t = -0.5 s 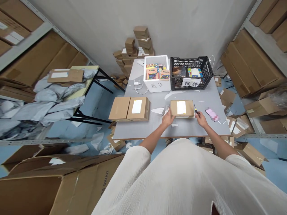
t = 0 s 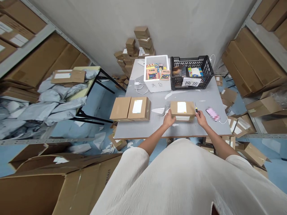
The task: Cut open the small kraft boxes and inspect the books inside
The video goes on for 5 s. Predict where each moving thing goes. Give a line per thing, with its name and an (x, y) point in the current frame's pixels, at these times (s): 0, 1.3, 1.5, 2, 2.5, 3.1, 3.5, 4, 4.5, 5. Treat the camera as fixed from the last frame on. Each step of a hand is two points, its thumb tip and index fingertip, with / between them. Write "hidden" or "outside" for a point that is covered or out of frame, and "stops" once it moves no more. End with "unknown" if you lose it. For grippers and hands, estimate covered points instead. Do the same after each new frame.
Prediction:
black and yellow utility knife: (196, 109) (188, 107) (185, 108) (180, 106) (178, 106) (185, 106) (194, 106) (205, 107) (204, 110) (200, 107)
left hand: (174, 117)/(170, 108) (175, 118)/(178, 109) (175, 118)/(178, 110) (175, 119)/(178, 110) (175, 119)/(178, 110) (176, 117)/(178, 110) (178, 114)/(177, 107) (177, 114)/(177, 108) (186, 113)/(187, 109) (186, 114)/(188, 108)
right hand: (196, 112)/(196, 112) (191, 108)/(190, 109) (188, 110)/(187, 109) (181, 107)/(180, 106) (180, 106)/(179, 107) (185, 107)/(185, 107) (195, 107)/(195, 108) (207, 108)/(206, 109) (206, 112)/(205, 113) (201, 109)/(201, 109)

